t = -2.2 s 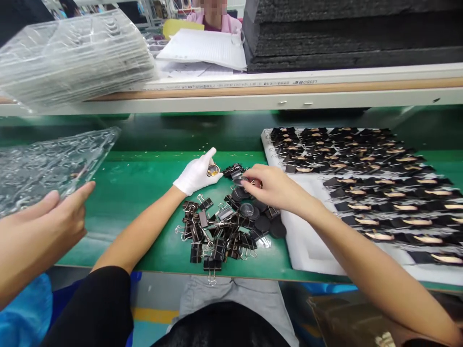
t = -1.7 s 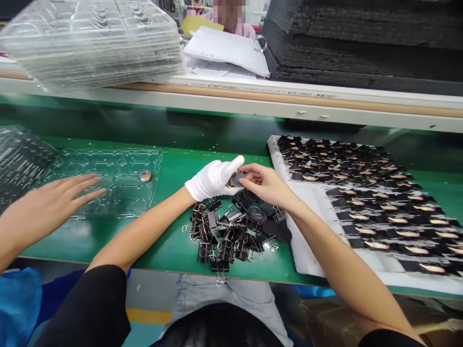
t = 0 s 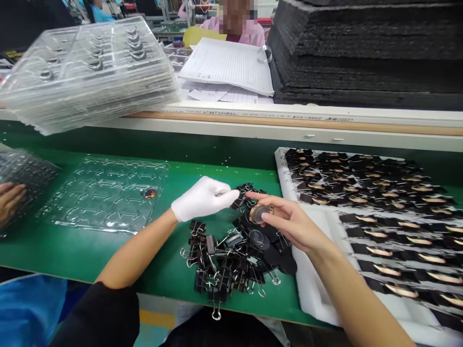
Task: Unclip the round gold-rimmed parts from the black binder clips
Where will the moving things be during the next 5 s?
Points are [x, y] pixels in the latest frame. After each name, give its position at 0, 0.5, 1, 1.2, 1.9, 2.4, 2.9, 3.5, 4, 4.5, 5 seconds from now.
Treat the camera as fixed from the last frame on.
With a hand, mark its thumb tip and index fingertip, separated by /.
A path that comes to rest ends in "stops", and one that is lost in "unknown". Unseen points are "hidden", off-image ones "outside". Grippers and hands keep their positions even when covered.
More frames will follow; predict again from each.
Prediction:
round gold-rimmed part: [261, 215] [255, 229] [265, 237] [273, 213] [269, 221] [295, 204] [274, 221] [263, 220] [287, 196] [278, 226] [278, 230]
black round pad: [261, 214] [255, 229] [265, 237] [274, 212] [270, 220] [296, 203] [274, 221] [264, 220] [288, 195] [279, 229] [279, 233]
black binder clip: hidden [240, 216] [245, 217] [247, 209] [265, 222] [294, 214] [278, 233] [262, 233] [282, 207] [293, 227] [291, 230]
black binder clip: hidden hidden hidden hidden hidden hidden [245, 211] [245, 211] [238, 199] [261, 225] [258, 228]
left hand: [237, 194]/[215, 204] [213, 211]/[191, 214] [226, 213]/[201, 215] [239, 218]/[215, 218] [247, 226]/[220, 224] [245, 235]/[219, 230] [244, 207]/[226, 219] [254, 220]/[223, 221] [240, 209]/[219, 201] [251, 235]/[230, 224] [255, 242]/[231, 228]
right hand: [260, 214]/[256, 209] [253, 232]/[251, 226] [265, 240]/[260, 230] [273, 218]/[266, 205] [264, 224]/[259, 214] [288, 202]/[282, 200] [268, 221]/[257, 215] [253, 229]/[251, 221] [273, 195]/[276, 193] [273, 238]/[269, 231] [273, 242]/[271, 240]

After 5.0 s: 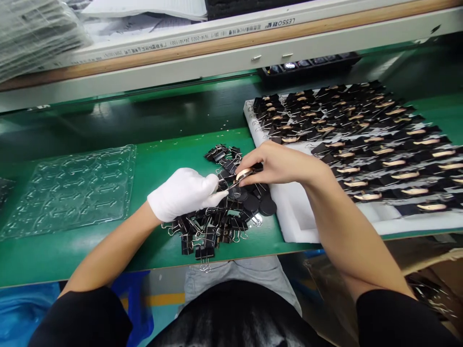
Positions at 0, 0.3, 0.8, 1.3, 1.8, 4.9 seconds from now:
round gold-rimmed part: [244, 173] [243, 173] [237, 171] [238, 169] [228, 160] [393, 207]
black binder clip: [255, 169] [255, 168] [249, 171] [250, 167] hidden [417, 207]
black binder clip: [229, 180] [227, 179] [227, 178] [227, 174] [219, 162] [366, 210]
left hand: [226, 193]/[204, 189] [227, 193]/[203, 189] [220, 188]/[203, 189] [220, 183]/[210, 176] [211, 160]/[215, 169] unknown
right hand: [240, 186]/[239, 186] [238, 185]/[237, 184] [242, 180]/[241, 185] [235, 178]/[236, 180] [231, 162]/[226, 163] [397, 212]/[388, 200]

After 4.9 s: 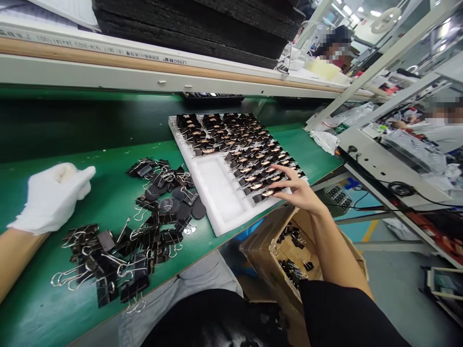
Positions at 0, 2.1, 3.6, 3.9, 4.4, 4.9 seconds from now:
round gold-rimmed part: [268, 193] [261, 202] stops
black binder clip: [276, 190] [266, 200] stops
pile of black binder clips: [137, 234] [137, 234] [137, 234] [137, 234] [137, 234] [143, 227]
right hand: [270, 195]/[266, 189] [261, 186]/[258, 184] [270, 171]/[261, 171] [198, 176]/[192, 169] [131, 175]/[134, 164] [122, 178]/[118, 181]

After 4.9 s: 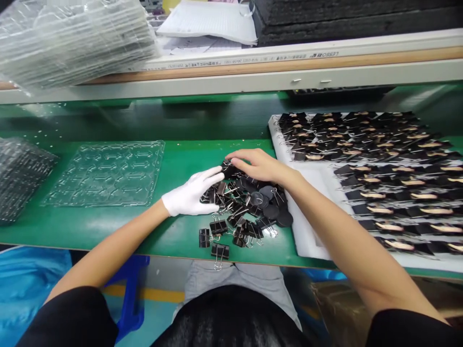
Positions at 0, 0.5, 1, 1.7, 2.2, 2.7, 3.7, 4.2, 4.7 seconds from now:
round gold-rimmed part: hidden hidden hidden hidden outside outside outside [51, 237] [171, 273]
left hand: [215, 207]/[224, 175] [221, 253]/[231, 221] [212, 243]/[228, 205] [217, 229]/[227, 203] [192, 153]/[186, 164] [184, 158]/[188, 169] [101, 220]/[69, 218] [105, 216]/[100, 209] [182, 218]/[172, 197]
right hand: [232, 161]/[225, 162] [254, 188]/[237, 177] [252, 184]/[243, 182] [250, 185]/[244, 183] [247, 186]/[241, 181] [245, 186]/[241, 182] [246, 186]/[240, 181] [248, 187]/[240, 181] [250, 187]/[241, 181]

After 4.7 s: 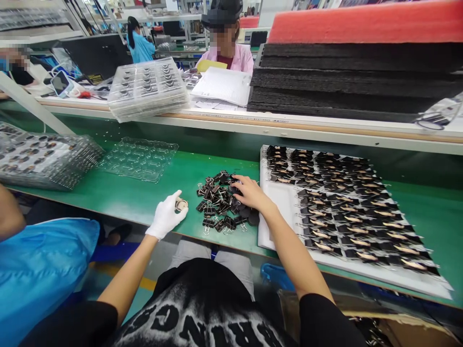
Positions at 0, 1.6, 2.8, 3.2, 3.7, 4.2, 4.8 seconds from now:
round gold-rimmed part: [181, 205] [206, 151] [208, 154] [224, 157] [231, 156] [225, 157] [224, 158]
black round pad: hidden [235, 169] [218, 171] [232, 166] [237, 163] [232, 166] [231, 168]
left hand: [184, 207]/[180, 191] [206, 154]/[207, 153] [215, 173]/[220, 164] [210, 170]/[206, 179] [213, 181]/[204, 189] [222, 187]/[204, 189] [220, 183]/[209, 187]
right hand: [236, 194]/[231, 189] [236, 163]/[232, 163] [218, 174]/[217, 169] [231, 163]/[231, 165] [238, 159]/[239, 162] [233, 162]/[232, 165] [232, 164]/[232, 166]

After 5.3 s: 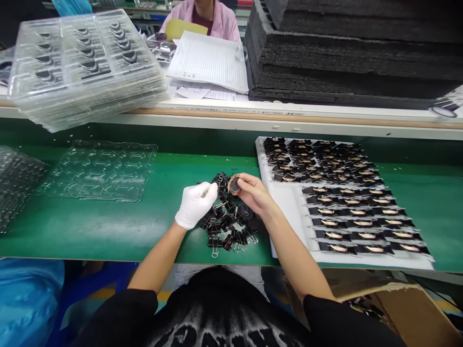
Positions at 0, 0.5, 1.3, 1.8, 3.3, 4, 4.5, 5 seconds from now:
round gold-rimmed part: [235, 185] [229, 189] [237, 178] [233, 180] [234, 186] [235, 188] [255, 178] [248, 193]
black round pad: [235, 185] [229, 190] [237, 178] [233, 180] [233, 189] [235, 191] [255, 178] [248, 195]
black binder clip: [219, 189] [221, 189] [233, 183] [232, 184] [241, 191] [242, 193] [256, 189] [257, 192]
black binder clip: hidden hidden hidden hidden [224, 184] [224, 189] [225, 188] [234, 196]
left hand: [215, 185]/[211, 199] [219, 189]/[209, 194] [221, 190]/[219, 200] [221, 190]/[220, 200] [214, 184]/[214, 194] [226, 193]/[219, 197] [221, 187]/[218, 192] [227, 201]/[221, 202]
right hand: [237, 181]/[232, 181] [229, 189]/[226, 186] [240, 173]/[235, 173] [234, 176]/[230, 175] [231, 188]/[228, 189] [231, 189]/[228, 191] [244, 177]/[249, 175] [243, 199]/[244, 198]

